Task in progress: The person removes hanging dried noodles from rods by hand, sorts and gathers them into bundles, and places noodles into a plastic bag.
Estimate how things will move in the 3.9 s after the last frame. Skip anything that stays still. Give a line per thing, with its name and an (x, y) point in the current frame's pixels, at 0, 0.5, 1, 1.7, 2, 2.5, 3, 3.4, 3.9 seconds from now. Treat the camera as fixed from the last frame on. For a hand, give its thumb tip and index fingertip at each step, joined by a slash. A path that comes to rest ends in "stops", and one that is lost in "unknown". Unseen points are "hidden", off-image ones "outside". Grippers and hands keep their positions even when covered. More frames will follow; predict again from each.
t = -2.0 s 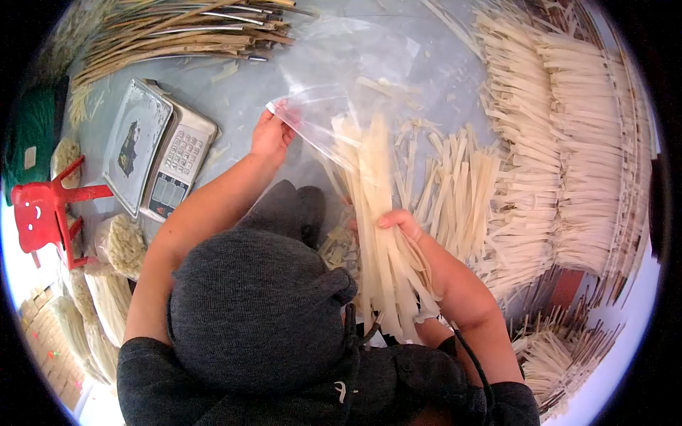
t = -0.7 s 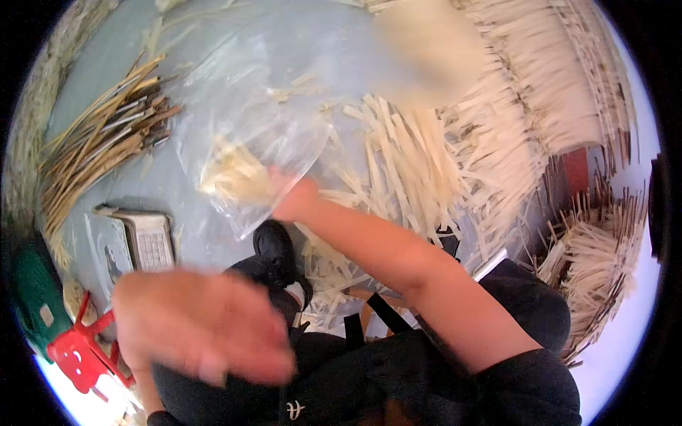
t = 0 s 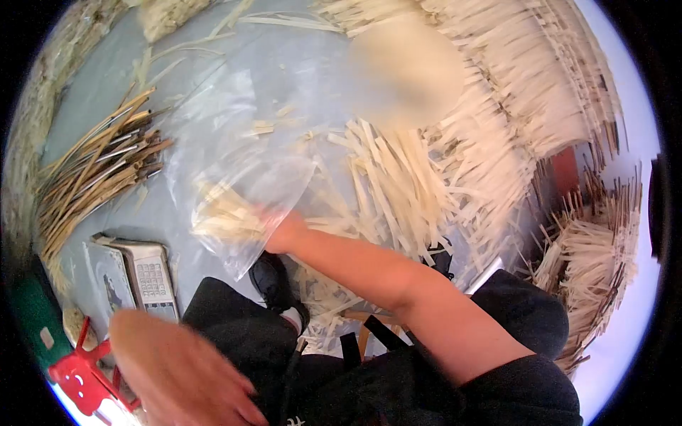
clear plastic bag: (237, 165) (228, 175) (246, 208) (249, 214) (248, 214) (245, 213) (255, 203) stops
bundle of dried noodles: (258, 226) (259, 218) (290, 258) (305, 256) stops
bundle of dried noodles: (396, 186) (396, 186) (396, 186) (371, 193) (367, 191) (397, 163) (378, 186) (375, 189) (382, 196)
left hand: outside (263, 240)/(272, 242) (293, 247)/(291, 230) (286, 250)/(286, 234) (285, 250)/(286, 235) (281, 253)/(285, 237) (317, 193)/(316, 186) (366, 190)/(363, 191) (384, 191)/(388, 192)
right hand: (250, 239)/(262, 213) (265, 241)/(267, 204) (287, 264)/(284, 240) (337, 221)/(366, 171) (341, 218)/(353, 165) (392, 174)/(420, 132) (385, 174)/(413, 135) (390, 173)/(414, 149) (384, 207)/(404, 172)

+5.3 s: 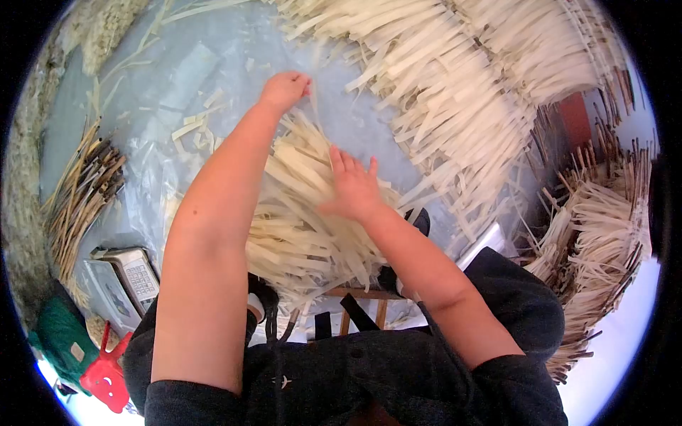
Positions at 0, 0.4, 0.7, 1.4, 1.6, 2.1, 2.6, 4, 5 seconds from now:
clear plastic bag: (162, 197) (162, 197) (162, 197) (162, 197) (162, 197) (162, 197) (162, 197) (160, 239) (155, 235)
bundle of dried noodles: (320, 192) (340, 196) (340, 196) (336, 182) (329, 182) (325, 179) (334, 144) (300, 221) (215, 189)
single dried noodle strip: (314, 91) (370, 73) (363, 118) hidden hidden hidden hidden hidden hidden
left hand: (309, 76)/(305, 82) (373, 83)/(366, 86) (324, 134)/(326, 124) (308, 203)/(280, 197) (298, 205)/(268, 201) (310, 193)/(312, 180) (289, 176)/(294, 165) (187, 228)/(184, 208) (204, 256)/(205, 238)
right hand: (325, 209)/(339, 147) (333, 148)/(365, 108) (346, 144)/(342, 137) (377, 167)/(387, 137) (324, 197)/(349, 147) (324, 203)/(331, 152) (338, 172)/(332, 125) (301, 258)/(278, 215) (218, 228)/(197, 187)

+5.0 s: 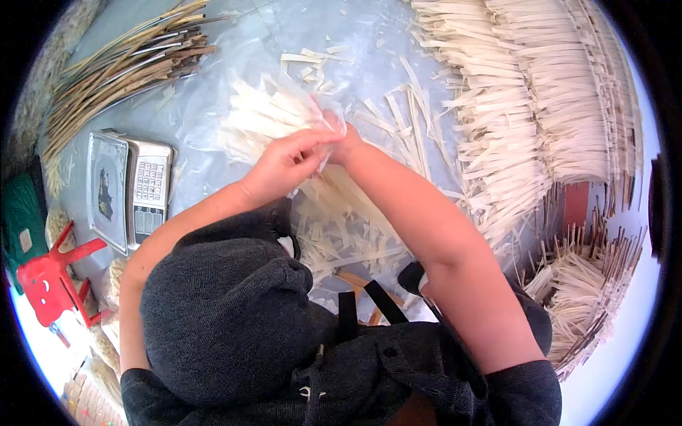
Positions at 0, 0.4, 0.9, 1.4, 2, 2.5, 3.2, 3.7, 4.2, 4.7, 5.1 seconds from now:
clear plastic bag: (261, 117) (262, 111) (280, 125) (272, 128) (255, 130) stops
bundle of dried noodles: (304, 122) (329, 153) (329, 145) (319, 146) (304, 138) (300, 131) stops
small handful of dried noodles: (407, 126) (407, 126) (407, 126) (407, 126) (414, 113) (484, 154) (439, 147) (409, 232) (384, 250) (389, 221) (385, 216)
left hand: (321, 161)/(340, 142) (299, 127)/(310, 112) (250, 94)/(248, 96) (239, 102)/(230, 96) (260, 111)/(256, 83) (282, 137)/(288, 114) (265, 172)/(273, 163) (251, 175)/(258, 166) (247, 173)/(255, 165) (248, 170)/(257, 163) (270, 158)/(282, 152)
right hand: (302, 154)/(300, 108) (343, 161)/(360, 114) (376, 119)/(382, 117) (396, 129)/(396, 132) (404, 140)/(432, 118) (492, 127)/(486, 120) (435, 159)/(445, 147) (425, 235)/(420, 223) (398, 249)/(395, 244) (397, 235)/(398, 222) (397, 228)/(400, 218)

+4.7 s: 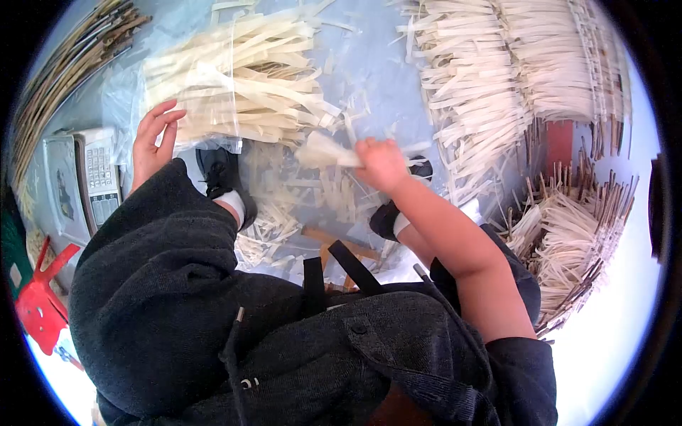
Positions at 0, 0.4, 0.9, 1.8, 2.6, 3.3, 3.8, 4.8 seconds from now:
clear plastic bag: (186, 91) (186, 91) (178, 91) (162, 95) (179, 89) (197, 83) (260, 78) (260, 78)
bundle of dried noodles: (240, 80) (240, 80) (240, 80) (240, 80) (233, 77) (236, 81) (293, 66) (293, 66)
small handful of dried noodles: (346, 158) (342, 154) (388, 116) (207, 81) hidden hidden hidden hidden
left hand: (173, 124)/(181, 113) (193, 104)/(204, 95) (216, 108)/(213, 97) (211, 99)/(211, 91) (152, 79)/(155, 69) (149, 79)/(146, 76) outside (465, 133)/(456, 119)
right hand: (357, 173)/(357, 158) (358, 166)/(360, 154) (398, 148)/(399, 129) (224, 100)/(228, 88) (344, 39)/(350, 42) (272, 45)/(282, 29) (518, 132)/(512, 126) (508, 134)/(505, 139)

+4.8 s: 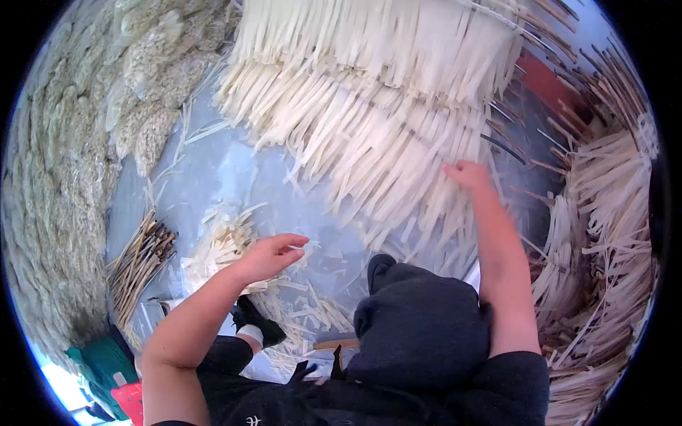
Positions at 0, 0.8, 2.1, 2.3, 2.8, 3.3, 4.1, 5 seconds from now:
wooden drying rod: (362, 117) (384, 162) (328, 183) (315, 182) (287, 171) (281, 173) (304, 184) (323, 187)
bunch of folded dried noodles: (357, 160) (348, 187) (313, 220) (306, 215) (286, 196) (281, 191) (297, 200) (300, 201)
left hand: (300, 254)/(304, 241) (367, 164)/(381, 149) (242, 161)/(245, 140) (218, 166)/(220, 149) (175, 169)/(176, 157) (195, 184)/(194, 174) (238, 192)/(241, 174) (241, 188)/(243, 177)
right hand: (445, 170)/(459, 170) (428, 222)/(445, 233) (431, 233)/(451, 238) (434, 223)/(456, 225) (403, 192)/(438, 167) (405, 182)/(435, 158) (364, 198)/(391, 181) (436, 194)/(436, 183)

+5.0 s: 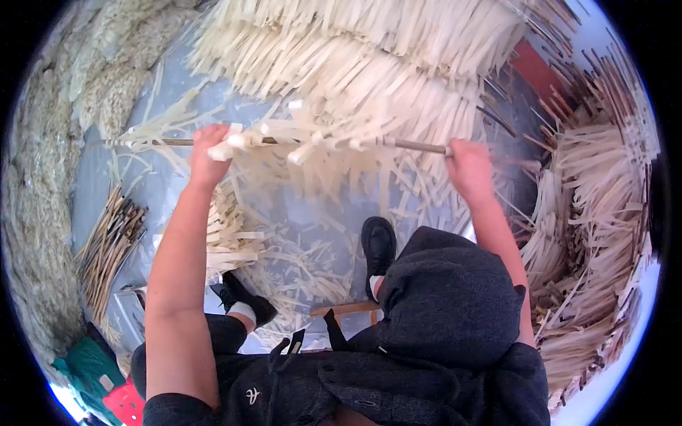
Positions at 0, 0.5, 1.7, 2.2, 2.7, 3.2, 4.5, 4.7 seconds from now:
wooden drying rod: (336, 142) (293, 144) (351, 152) (363, 184) (334, 208) (349, 253) (369, 270) (373, 293)
bunch of folded dried noodles: (309, 158) (270, 165) (273, 161) (258, 173) (235, 166) (240, 175) (251, 180) (250, 179)
left hand: (232, 145)/(236, 132) (202, 147)/(213, 128) (364, 161)/(365, 147) (337, 175)/(339, 157) (306, 162)/(302, 145) (303, 184)/(309, 170) (313, 188)/(314, 172) (312, 190)/(315, 174)
right hand: (452, 156)/(452, 145) (423, 175)/(402, 140) (419, 185)/(421, 178) (505, 261)/(509, 249) (366, 230)/(395, 232) (358, 274)/(371, 262) (334, 234)/(333, 238) (336, 241)/(327, 248)

